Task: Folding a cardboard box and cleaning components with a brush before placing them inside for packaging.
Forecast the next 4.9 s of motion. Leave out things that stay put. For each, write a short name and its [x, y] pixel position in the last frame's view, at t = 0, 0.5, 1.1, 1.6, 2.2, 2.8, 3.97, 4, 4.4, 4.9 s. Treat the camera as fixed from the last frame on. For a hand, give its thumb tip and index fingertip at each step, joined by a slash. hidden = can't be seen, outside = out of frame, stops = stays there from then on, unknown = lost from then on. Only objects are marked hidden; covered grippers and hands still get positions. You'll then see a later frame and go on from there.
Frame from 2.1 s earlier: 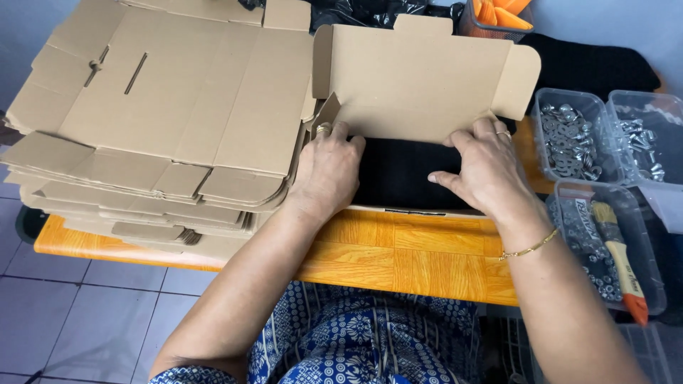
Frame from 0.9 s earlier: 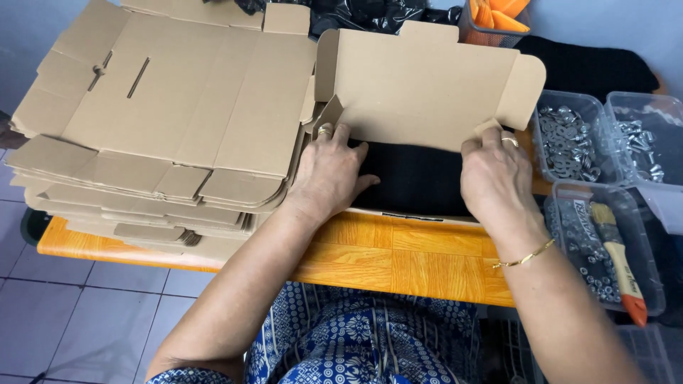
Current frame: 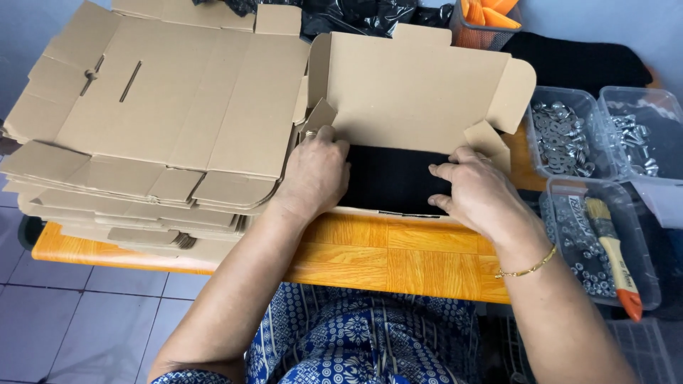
open cardboard mailer box: [412, 140] [411, 141] [417, 104] [413, 102] stops
black rectangular pad: [397, 181] [398, 181] [408, 148] stops
left hand: [346, 169]/[343, 156] [375, 158]/[348, 159] [365, 189]/[380, 163] [367, 178]/[377, 151] [360, 191]/[372, 164] [436, 162]/[435, 137] [436, 147]/[430, 142] [435, 147]/[430, 142] [434, 138]/[430, 143] [449, 151]/[448, 151]
right hand: [437, 201]/[433, 174] [421, 188]/[431, 169] [434, 200]/[432, 158] [429, 195]/[436, 152] [429, 199]/[432, 182] [502, 203]/[514, 167] [620, 151]/[618, 151] [621, 151]/[618, 151] [638, 122]/[633, 110] [481, 159]/[485, 122]

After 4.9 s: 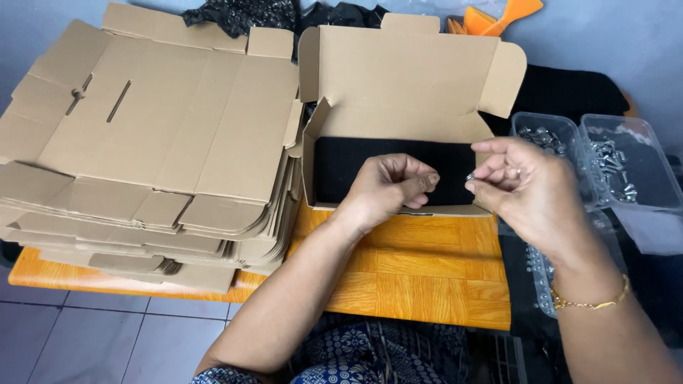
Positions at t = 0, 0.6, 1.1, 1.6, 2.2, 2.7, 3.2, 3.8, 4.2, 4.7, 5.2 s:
small silver bolt: [471, 177] [439, 188] [433, 192] [430, 183] [433, 185] [435, 187] [437, 187] [438, 187] [443, 186] stops
flat metal washer: hidden hidden hidden hidden hidden hidden hidden [549, 163] [464, 182] [449, 178] [447, 179]
left hand: [437, 179]/[437, 178] [441, 184]/[435, 184] [429, 190]/[431, 185] [427, 183]/[433, 180] [430, 186]/[436, 181] [432, 187]/[438, 183] [433, 188]/[439, 183] [435, 188]/[441, 182] [436, 187]/[444, 180] stops
right hand: [469, 188]/[472, 152] [443, 192]/[441, 160] [470, 203]/[469, 172] [528, 189]/[530, 179] [538, 193]/[525, 187] [536, 186]/[531, 175] [534, 190]/[538, 179] [544, 166]/[545, 158] [466, 185]/[469, 173] [450, 180]/[458, 173] [443, 183]/[449, 178]

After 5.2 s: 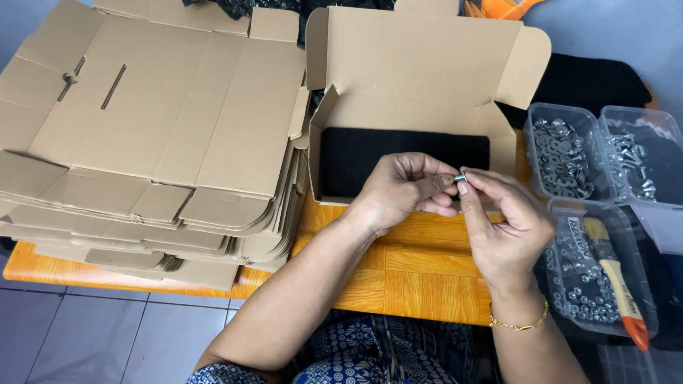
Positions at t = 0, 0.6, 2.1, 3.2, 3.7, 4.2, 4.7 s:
small silver bolt: [458, 178] [457, 178] [446, 178] stops
flat metal washer: [464, 176] [459, 176] [444, 179] stops
left hand: [455, 181]/[458, 176] [452, 186]/[459, 177] [440, 174]/[449, 170] stops
right hand: [460, 180]/[468, 175] [454, 183]/[466, 173] [455, 191]/[462, 179] [566, 267]/[563, 261] [562, 285]/[563, 282] [561, 266]/[583, 239] [577, 244]/[575, 239]

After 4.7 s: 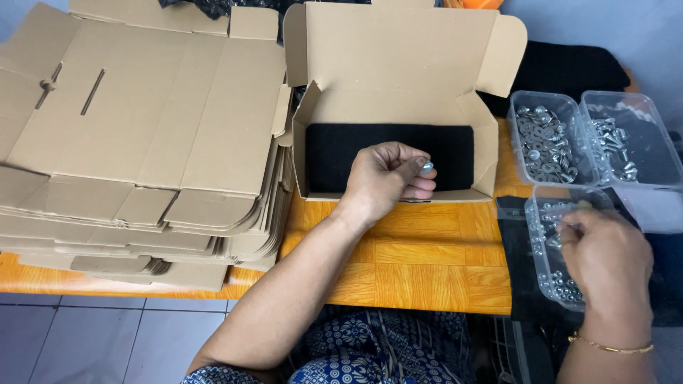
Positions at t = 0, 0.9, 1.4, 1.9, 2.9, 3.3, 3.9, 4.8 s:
clear packet labelled NAWRI: [570, 218] [587, 215] [581, 216] stops
right hand: [564, 228]/[562, 223] [541, 242]/[537, 232] [542, 245]/[539, 239] [580, 220]/[590, 213] [436, 173]/[435, 168] [439, 171]/[436, 167] [430, 175]/[427, 168] [432, 178]/[432, 173]

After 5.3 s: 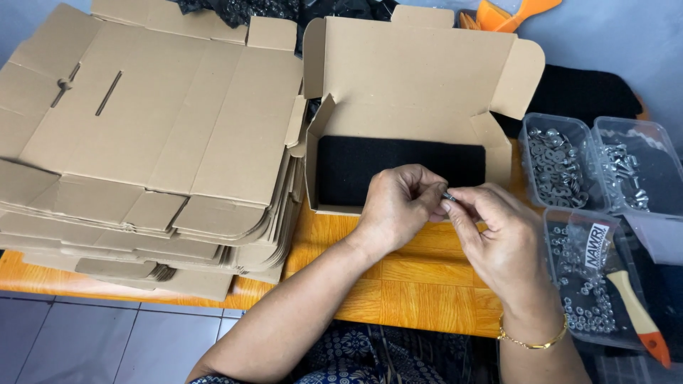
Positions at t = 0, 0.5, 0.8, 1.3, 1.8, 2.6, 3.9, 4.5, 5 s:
small silver bolt: [445, 196] [446, 197] [448, 199] [435, 185] [439, 188] [440, 188] [440, 188] [438, 191] [437, 193]
small silver nut: [449, 197] [451, 199] [454, 201] [431, 237] [431, 237] [475, 204] [444, 189] [442, 192] [441, 195]
left hand: [440, 189]/[451, 188] [440, 194]/[450, 192] [439, 193]/[449, 193] [424, 180]/[431, 181] [432, 180]/[434, 187] [436, 181]/[437, 186] [429, 182]/[438, 185] [428, 185]/[435, 189] [427, 187]/[434, 190]
right hand: [448, 197]/[447, 192] [454, 200]/[449, 198] [445, 204]/[451, 194] [456, 201]/[456, 185] [437, 248]/[443, 233] [473, 211]/[475, 199] [441, 191]/[444, 183] [437, 196]/[446, 185] [438, 199]/[442, 191]

